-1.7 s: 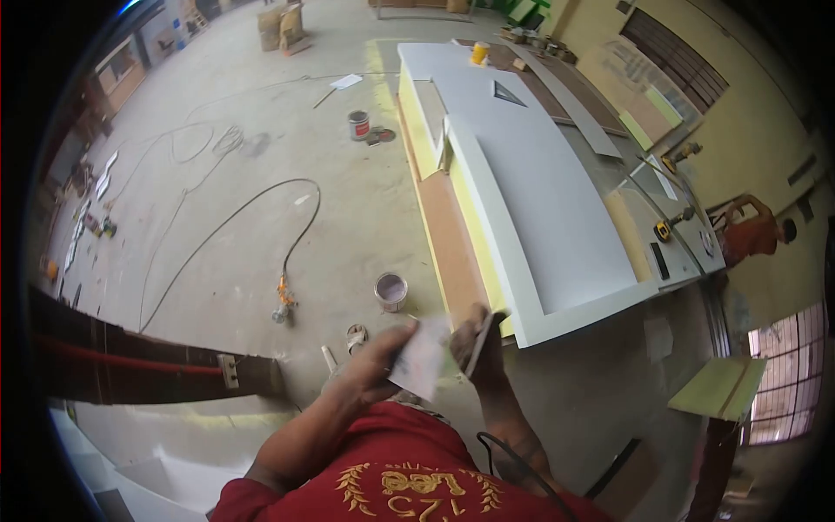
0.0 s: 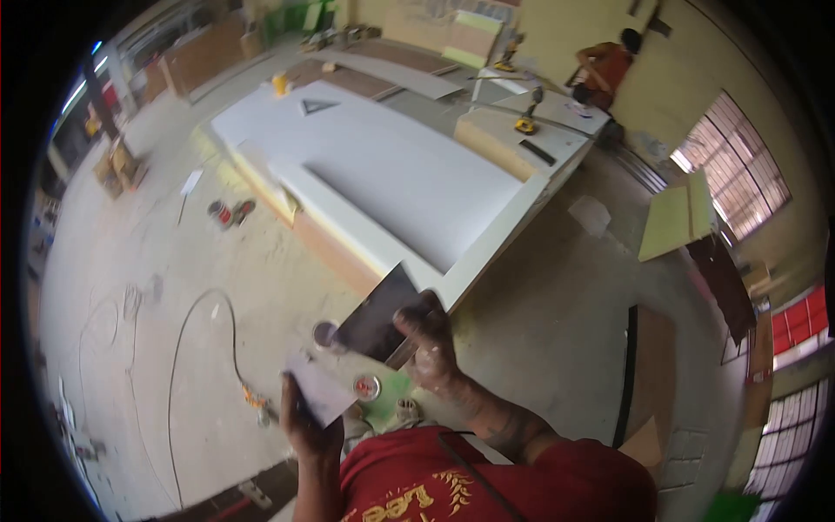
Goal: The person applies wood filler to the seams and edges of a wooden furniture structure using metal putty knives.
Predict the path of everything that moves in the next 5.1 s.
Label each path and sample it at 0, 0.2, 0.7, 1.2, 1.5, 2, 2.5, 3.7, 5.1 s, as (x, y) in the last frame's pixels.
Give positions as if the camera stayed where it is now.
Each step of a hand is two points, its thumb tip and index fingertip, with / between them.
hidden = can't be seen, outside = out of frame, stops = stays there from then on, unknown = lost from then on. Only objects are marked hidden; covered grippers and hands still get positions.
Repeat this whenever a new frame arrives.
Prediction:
plain metal putty scraper: (318, 389) (328, 367) (311, 355) (268, 343) (327, 342) (354, 378) (344, 381) (333, 495) (275, 437)
wooden-handled putty knife: (381, 317) (406, 306) (356, 346) (364, 343) (373, 354) (413, 317) (399, 405) (495, 448) hidden
left hand: (281, 379)/(297, 352) (283, 365)/(300, 344) (277, 361)/(287, 354) (241, 368)/(250, 352) (310, 358)/(310, 343) (327, 368)/(342, 370) (311, 393)/(306, 380) (296, 486)/(324, 476) (245, 450)/(266, 429)
right hand: (391, 328)/(396, 321) (418, 318)/(411, 298) (372, 355)/(360, 316) (379, 328)/(373, 319) (386, 336)/(384, 325) (438, 311)/(437, 294) (405, 391)/(388, 361) (500, 427)/(492, 428) (391, 377)/(395, 389)

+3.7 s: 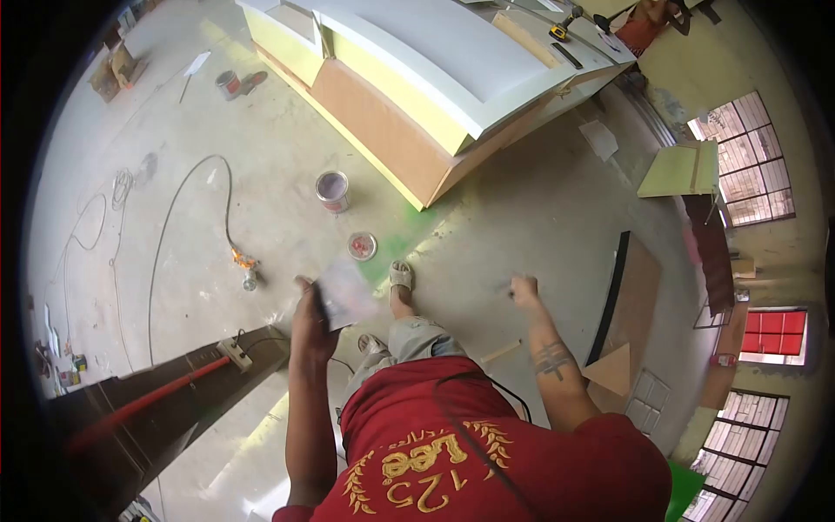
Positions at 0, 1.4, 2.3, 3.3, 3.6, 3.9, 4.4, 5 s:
plain metal putty scraper: (344, 294) (289, 221) (204, 238) hidden hidden (281, 127) (230, 162) (208, 196)
wooden-handled putty knife: (506, 287) hidden hidden (300, 143) (293, 157) (261, 145) (210, 177) (189, 210)
left hand: (303, 277)/(337, 270) (248, 240)/(279, 217) (207, 232)/(214, 240) (172, 150)/(184, 154) (199, 5)/(210, 7) outside unknown
right hand: (514, 263)/(505, 264) (409, 201)/(411, 215) (296, 153)/(300, 163) (302, 130)/(299, 140) (297, 142)/(294, 153) (274, 130)/(268, 141) (234, 156)/(224, 168) (212, 190)/(203, 201)

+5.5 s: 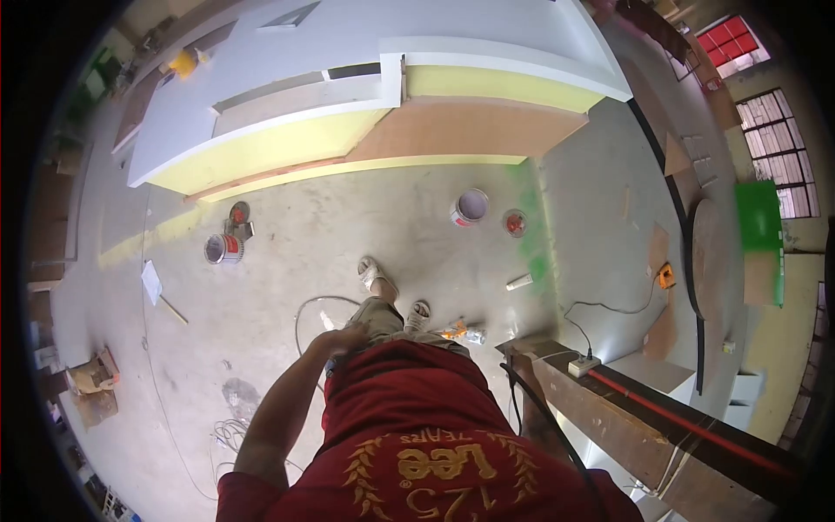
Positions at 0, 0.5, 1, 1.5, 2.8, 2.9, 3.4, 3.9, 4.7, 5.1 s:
plain metal putty scraper: (510, 348) (523, 304) (433, 186) (383, 178) (394, 190) (378, 186) (392, 193) (378, 198) (380, 192) (384, 194)
wooden-handled putty knife: (508, 336) (515, 340) (439, 246) (414, 237) (464, 192) (463, 192) (476, 201) (456, 208) (466, 226) (471, 204)
left hand: (368, 343)/(372, 330) (342, 350)/(351, 333) (394, 189)/(405, 195) (364, 168)/(379, 176) (371, 177)/(387, 178) (366, 176)/(380, 177) (378, 181)/(389, 183) (366, 186)/(377, 187) (371, 180)/(380, 185) (375, 181)/(383, 185)
right hand: (509, 342)/(504, 356) (519, 307)/(509, 322) (430, 199)/(426, 223) (413, 208)/(410, 225) (466, 189)/(464, 187) (473, 190)/(472, 189) (477, 195)/(481, 200) (453, 214)/(456, 209) (467, 225)/(470, 228) (472, 201)/(477, 205)

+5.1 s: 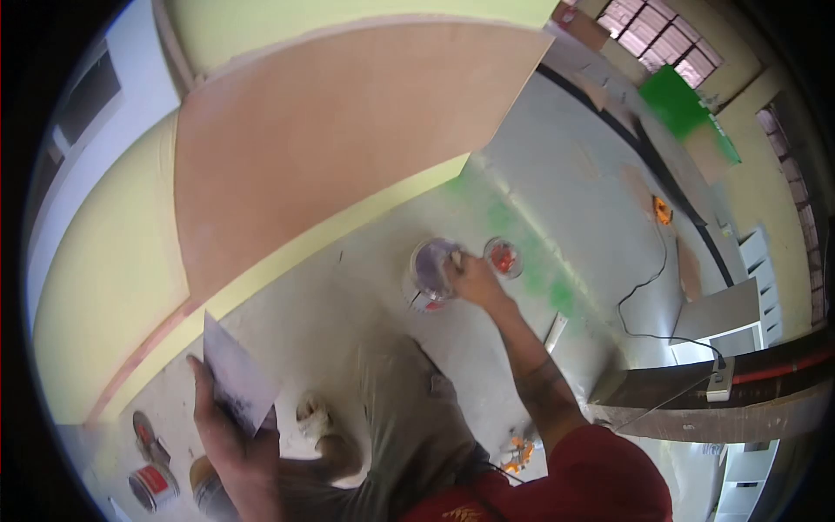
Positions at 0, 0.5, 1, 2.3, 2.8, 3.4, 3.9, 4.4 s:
plain metal putty scraper: (236, 375) (237, 378) (257, 378) (459, 291) (466, 333) (431, 330) (422, 312) (417, 310)
wooden-handled putty knife: (447, 265) (433, 263) (430, 263) (513, 301) (498, 325) (527, 295) (511, 272) (510, 271)
left hand: (191, 348)/(220, 347) (191, 356)/(219, 351) (204, 359)/(238, 345) (425, 264)/(460, 265) (441, 312)/(460, 309) (382, 310)/(403, 309) (372, 299)/(394, 302) (369, 301)/(392, 304)
right hand: (447, 260)/(456, 262) (435, 261)/(441, 259) (431, 269)/(433, 267) (530, 326)/(519, 301) (511, 358)/(497, 337) (528, 303)/(525, 286) (513, 282)/(510, 268) (512, 284)/(507, 265)

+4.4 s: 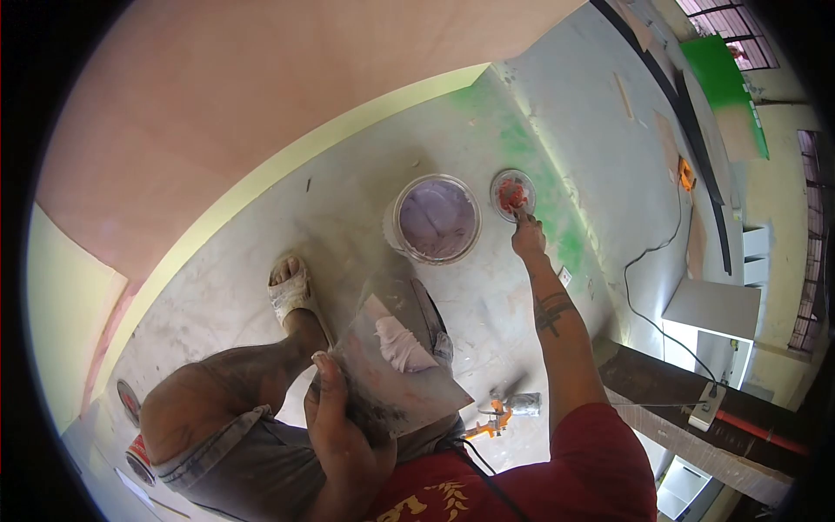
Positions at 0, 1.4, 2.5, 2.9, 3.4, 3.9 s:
plain metal putty scraper: (394, 368) outside (163, 480) (121, 446) (189, 452) (188, 453)
wooden-handled putty knife: (519, 215) (462, 457) (219, 423) (212, 475) (233, 453) (229, 440)
left hand: (317, 361)/(355, 349) outside/(318, 512) (131, 471)/(139, 452) (102, 441)/(115, 436) (162, 454)/(190, 441) (145, 436)/(160, 414)
right hand: (519, 232)/(517, 208) (473, 464)/(448, 507) (268, 476)/(258, 419) (215, 476)/(189, 438) (236, 465)/(240, 438) (285, 470)/(226, 471)

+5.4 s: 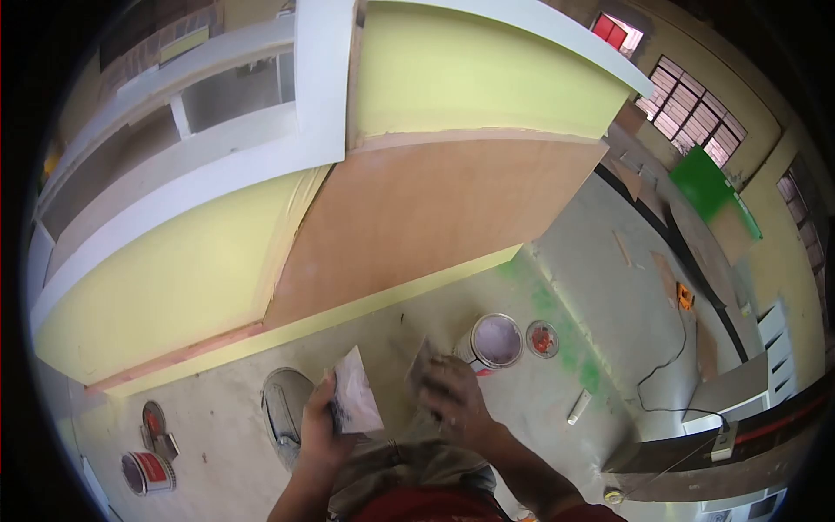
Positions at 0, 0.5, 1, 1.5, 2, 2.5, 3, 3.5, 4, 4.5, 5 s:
plain metal putty scraper: (354, 393) (329, 366) (371, 393) (357, 388) (343, 396) (332, 375) (385, 411) (342, 393) (339, 396) (363, 404) (339, 380)
wooden-handled putty knife: (421, 368) (451, 369) (418, 390) (403, 371) (407, 368) (443, 374) (431, 368) (409, 381) (388, 408) (399, 403) (405, 404)
left hand: (331, 379)/(355, 364) (297, 359)/(311, 349) (342, 376)/(367, 376) (331, 373)/(343, 366) (317, 377)/(343, 364) (297, 361)/(318, 354) (356, 389)/(374, 388) (315, 376)/(335, 368) (316, 380)/(333, 370) (335, 382)/(360, 373) (315, 372)/(333, 360)
right hand: (423, 406)/(413, 387) (448, 384)/(447, 369) (425, 415)/(415, 387) (421, 417)/(390, 392) (417, 412)/(390, 391) (440, 388)/(438, 368) (427, 400)/(425, 379) (429, 410)/(394, 393) (414, 443)/(379, 424) (401, 428)/(378, 416) (421, 399)/(426, 401)

